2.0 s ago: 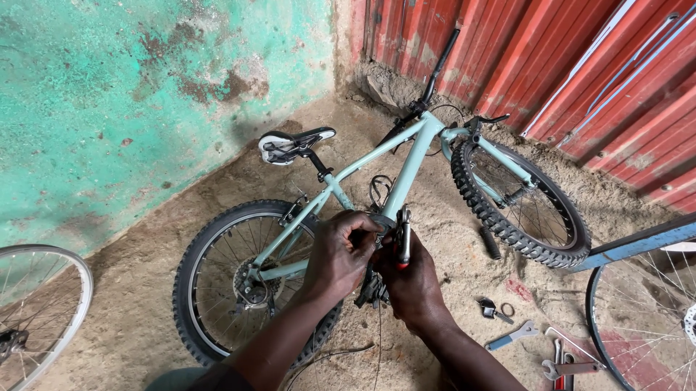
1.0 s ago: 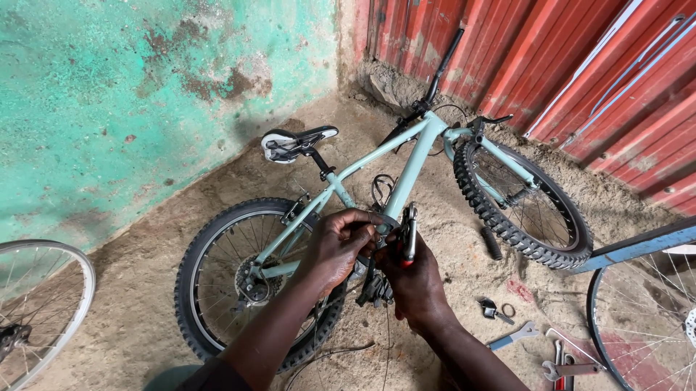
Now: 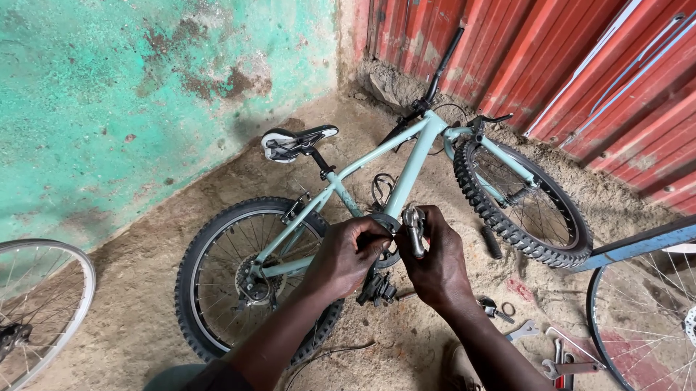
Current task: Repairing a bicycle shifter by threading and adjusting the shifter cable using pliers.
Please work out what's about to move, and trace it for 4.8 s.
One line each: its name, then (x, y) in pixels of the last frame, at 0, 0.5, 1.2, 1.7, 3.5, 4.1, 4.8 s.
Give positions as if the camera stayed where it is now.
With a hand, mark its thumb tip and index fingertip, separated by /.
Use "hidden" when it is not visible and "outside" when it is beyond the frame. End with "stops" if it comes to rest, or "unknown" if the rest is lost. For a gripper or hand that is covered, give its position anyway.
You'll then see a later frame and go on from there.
red-handled cable cutter pliers: (415, 231) (426, 225) (451, 219) (446, 213) (443, 308) stops
thin steel shifter cable: (393, 236) (388, 233) (400, 233) (395, 230) (404, 207) (472, 244) (441, 229)
black cable housing: hidden hidden hidden (333, 295) (334, 283) (353, 287) hidden
left hand: (383, 240)/(388, 239) (384, 240)/(382, 242) (379, 234)/(382, 237) (373, 220)/(380, 221) (358, 197)/(381, 219) (335, 281)/(331, 280) (369, 228)/(368, 242)
right hand: (402, 233)/(406, 222) (400, 236)/(404, 232) (412, 220)/(422, 218) (414, 215)/(419, 217) (460, 163)/(464, 170) (588, 162)/(587, 150) (487, 217)/(490, 192)

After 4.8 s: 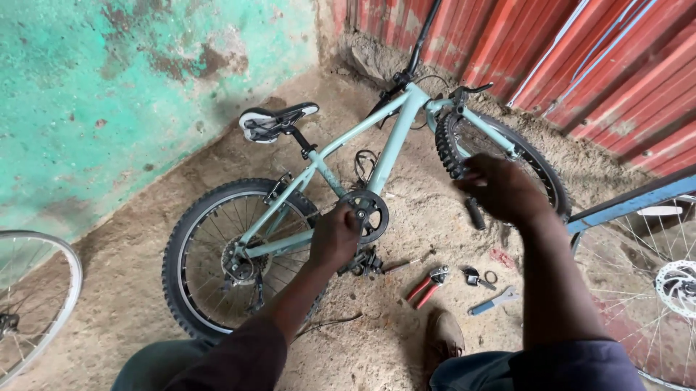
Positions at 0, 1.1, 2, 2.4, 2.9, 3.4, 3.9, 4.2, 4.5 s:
thin steel shifter cable: (419, 206) (444, 137) (432, 124) (486, 130) (394, 127) (464, 112) (624, 49) (643, 75) (613, 71)
black gear shifter: (367, 263) (460, 212) (407, 276) stops
black cable housing: hidden (134, 112) (336, 110) (183, 98) (315, 110) (203, 93) (375, 199) (403, 214) (423, 237)
left hand: (349, 208)/(349, 222) (81, 145)/(86, 180) (270, 151)/(280, 177) (141, 147)/(162, 169) (257, 146)/(257, 180) (194, 153)/(205, 167) (375, 219)/(379, 221) (396, 233)/(391, 232) (420, 222)/(404, 202)
right hand: (463, 192)/(466, 167) (524, 159)/(516, 158) (461, 126)/(453, 138) (572, 151)/(563, 153) (396, 171)/(406, 139) (594, 130)/(591, 114) (630, 107)/(601, 104) (652, 97)/(612, 101) (627, 76)/(593, 85)

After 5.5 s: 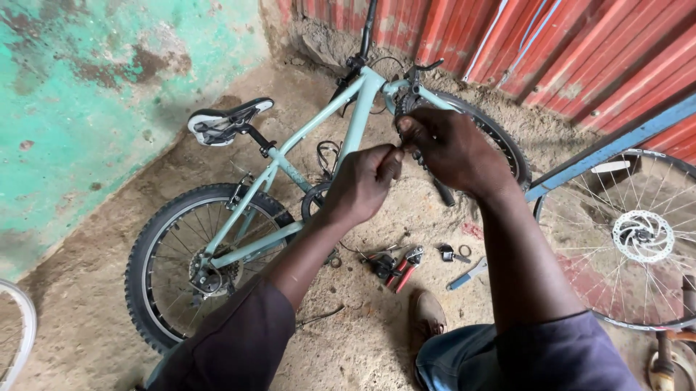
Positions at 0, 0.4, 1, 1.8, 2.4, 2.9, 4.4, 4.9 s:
thin steel shifter cable: (400, 147) (475, 111) (447, 75) (252, 32) (298, 153) (242, 77) (242, 57) (243, 59)
black gear shifter: (382, 265) (382, 265) (311, 187) (306, 230) (302, 262) (304, 273) (305, 277) (310, 274)
left hand: (395, 159)/(395, 181) (376, 179)/(378, 192) (46, 68)/(43, 87) outside (235, 140)/(242, 153) (264, 133)/(286, 139) (292, 147)/(304, 152) (292, 147)/(301, 154)
right hand: (404, 119)/(402, 123) (609, 2)/(602, 19) (571, 83)/(577, 93) (440, 126)/(426, 121) (313, 174)/(306, 178) (313, 173)/(305, 177) (334, 151)/(320, 158) (332, 153)/(320, 163)

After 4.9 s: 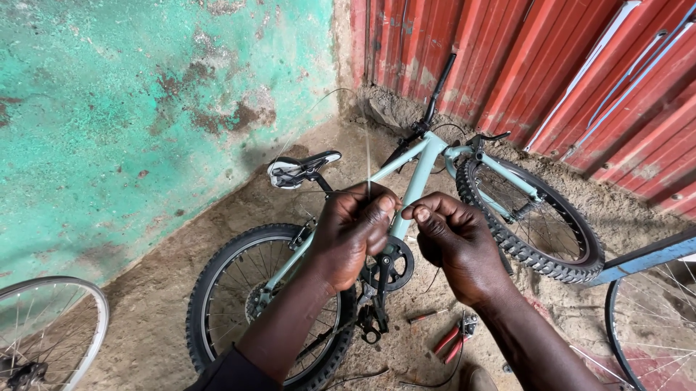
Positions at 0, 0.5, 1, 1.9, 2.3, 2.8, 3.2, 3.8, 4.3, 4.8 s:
red-handled cable cutter pliers: (456, 337) (456, 337) (456, 337) (456, 337) (467, 343) (449, 314) (474, 181) (407, 240) (389, 249) (384, 251)
thin steel shifter cable: (364, 130) (560, 153) (384, 130) (424, 251) (438, 255) (411, 239) (362, 166) (354, 202) (369, 221) (368, 222)
black gear shifter: (369, 320) (360, 314) (377, 344) (383, 340) stops
left hand: (390, 201)/(396, 208) (324, 177)/(341, 190) (307, 177)/(314, 210) (407, 263)/(419, 271) (419, 274)/(432, 282) (401, 244)/(412, 250) (345, 209)/(363, 211) (347, 224)/(355, 224) (361, 228)/(365, 226) (361, 233)/(364, 224)
right hand: (422, 210)/(410, 217) (582, 170)/(571, 173) (574, 203)/(556, 200) (465, 219)/(475, 215) (444, 346)/(463, 357) (442, 309)/(440, 325) (466, 207)/(464, 205) (404, 242)/(386, 249) (397, 244)/(386, 259) (377, 269)/(386, 262)

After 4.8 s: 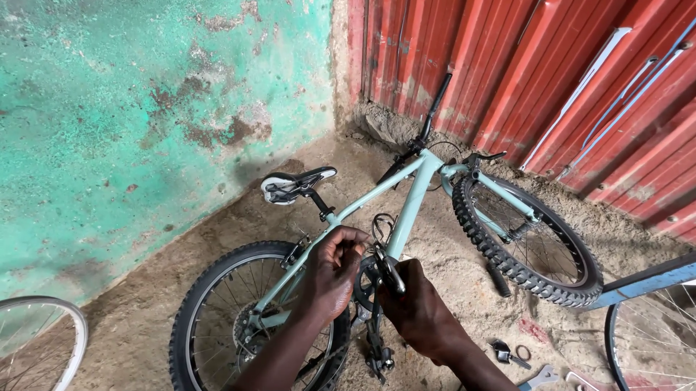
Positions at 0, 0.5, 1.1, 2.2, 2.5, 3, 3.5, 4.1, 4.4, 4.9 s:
red-handled cable cutter pliers: (388, 272) (390, 273) (404, 262) (398, 268) (415, 263) (441, 374) (418, 375) stops
thin steel shifter cable: (371, 241) (383, 239) (380, 245) (378, 247) (378, 246) (327, 205) (337, 206) (404, 277) (366, 299) (429, 290)
left hand: (364, 253)/(366, 243) (369, 261)/(377, 247) (371, 262)/(372, 249) (376, 257)/(372, 258) (370, 252)/(374, 250) (328, 214)/(334, 205) (312, 197)/(316, 190) (267, 342)/(271, 351) outside outside
right hand: (381, 291)/(390, 284) (385, 292)/(396, 279) (391, 277)/(390, 275) (377, 284)/(382, 287) (392, 280)/(403, 297) (427, 361)/(447, 363) (357, 244)/(341, 233) (481, 218)/(456, 232) (418, 252)/(406, 264) (458, 230)/(457, 232)

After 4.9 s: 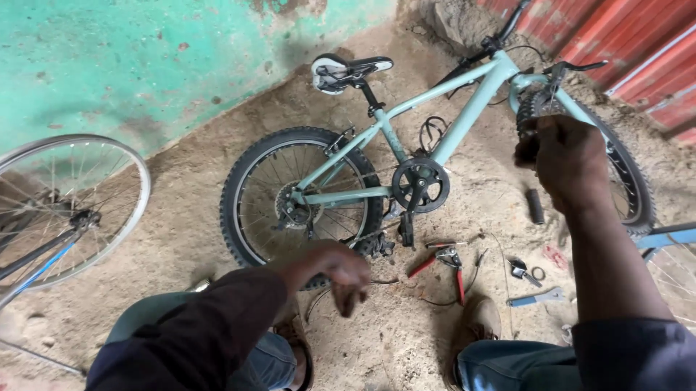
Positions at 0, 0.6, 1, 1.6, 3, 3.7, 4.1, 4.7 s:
thin steel shifter cable: (478, 190) (498, 151) (630, 116) (553, 111) (487, 106) (526, 97) (420, 153) (443, 153)
black gear shifter: (378, 245) (380, 283) (420, 192) (341, 119) hidden hidden hidden hidden
left hand: (366, 287)/(356, 300) (466, 171)/(457, 185) (414, 167)/(408, 179) (354, 113)/(351, 123) (425, 136)/(422, 144) (365, 115)/(370, 125) (402, 132)/(406, 144) (419, 146)/(417, 161)
right hand: (532, 131)/(529, 135) (531, 126)/(524, 132) outside outside (457, 137)/(460, 117) (678, 95)/(642, 104) (499, 133)/(515, 109) (434, 163)/(448, 138)

